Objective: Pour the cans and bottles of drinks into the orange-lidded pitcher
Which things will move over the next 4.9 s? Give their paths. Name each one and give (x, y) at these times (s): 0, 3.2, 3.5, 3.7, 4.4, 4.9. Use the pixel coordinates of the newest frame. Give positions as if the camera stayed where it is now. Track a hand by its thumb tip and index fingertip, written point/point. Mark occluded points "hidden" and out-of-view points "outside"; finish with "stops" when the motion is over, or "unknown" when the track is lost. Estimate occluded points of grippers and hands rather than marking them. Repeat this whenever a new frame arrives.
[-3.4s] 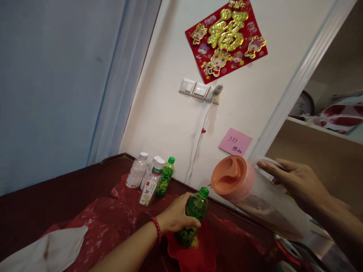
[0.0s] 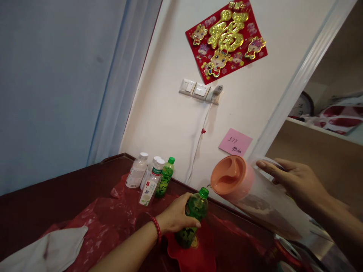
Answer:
green tea bottle: (192, 218) (192, 217) (193, 216) (193, 216) (196, 213) (197, 212)
orange-lidded pitcher: hidden hidden hidden (240, 204) (219, 197) (228, 193)
left hand: (200, 229)/(199, 202) (200, 228)/(199, 202) (199, 226)/(199, 201) (200, 222)/(200, 201) (203, 219)/(201, 197) (205, 219)/(200, 198)

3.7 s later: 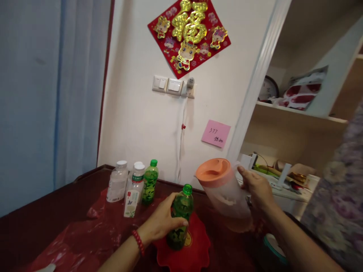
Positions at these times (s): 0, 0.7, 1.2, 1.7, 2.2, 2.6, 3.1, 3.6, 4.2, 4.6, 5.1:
orange-lidded pitcher: (225, 194) (207, 190) (212, 186) stops
left hand: (187, 224)/(187, 201) (189, 220)/(187, 197) (192, 219)/(187, 197) (191, 222)/(188, 198) (190, 224)/(188, 199) stops
right hand: (238, 166)/(246, 182) (227, 183)/(224, 185) (236, 199)/(241, 197) unknown

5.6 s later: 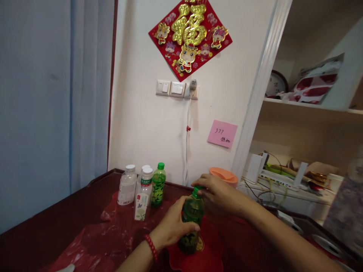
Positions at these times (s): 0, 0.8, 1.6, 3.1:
green tea bottle: (192, 222) (192, 223) (191, 223) (197, 216)
green bottle cap: (196, 191) (197, 190) (197, 192) (205, 186)
left hand: (199, 228)/(197, 203) (199, 229)/(197, 203) (199, 228)/(197, 203) (199, 218)/(192, 194)
right hand: (200, 193)/(191, 192) (196, 193)/(194, 193) (201, 193)/(193, 187) (197, 187)/(205, 186)

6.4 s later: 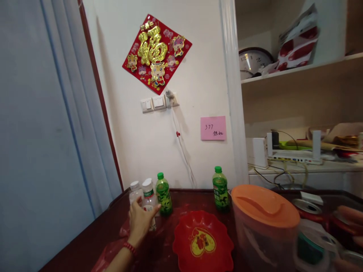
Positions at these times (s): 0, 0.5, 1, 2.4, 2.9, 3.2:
clear bottle with green and white label: (150, 208) (163, 211) (181, 240) (196, 217) (197, 221) (195, 221)
white bottle cap: (147, 184) (176, 201) (209, 250) hidden hidden hidden
left hand: (156, 202)/(141, 196) (164, 215)/(158, 198) (166, 249)/(177, 222) (201, 228)/(190, 205) (199, 230)/(192, 207) (199, 231)/(192, 207)

